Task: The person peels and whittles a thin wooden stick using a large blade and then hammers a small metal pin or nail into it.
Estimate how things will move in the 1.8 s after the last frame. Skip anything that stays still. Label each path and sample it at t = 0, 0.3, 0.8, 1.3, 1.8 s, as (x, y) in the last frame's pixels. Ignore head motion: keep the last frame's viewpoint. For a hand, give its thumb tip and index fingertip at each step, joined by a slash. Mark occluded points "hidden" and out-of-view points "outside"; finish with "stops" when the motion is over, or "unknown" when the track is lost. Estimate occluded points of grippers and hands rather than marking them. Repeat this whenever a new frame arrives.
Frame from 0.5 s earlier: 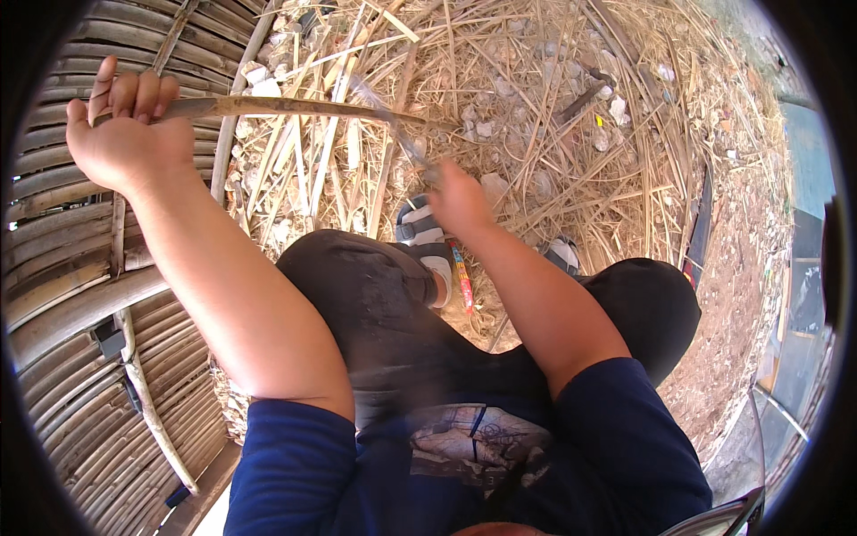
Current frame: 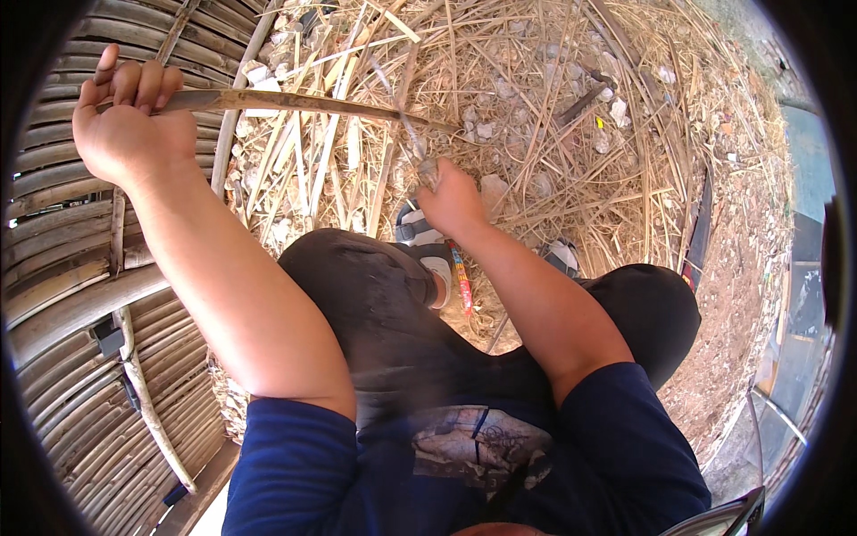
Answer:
thin bamboo stick: (288, 102) (286, 105) (200, 172) (321, 197) (285, 163)
large machete knife: (415, 145) (473, 163) (584, 121) (577, 136) (526, 138)
right hand: (428, 195)/(440, 176) (474, 202)/(480, 199) (580, 207)/(587, 191) (578, 207)/(577, 187) (538, 254)/(545, 228)

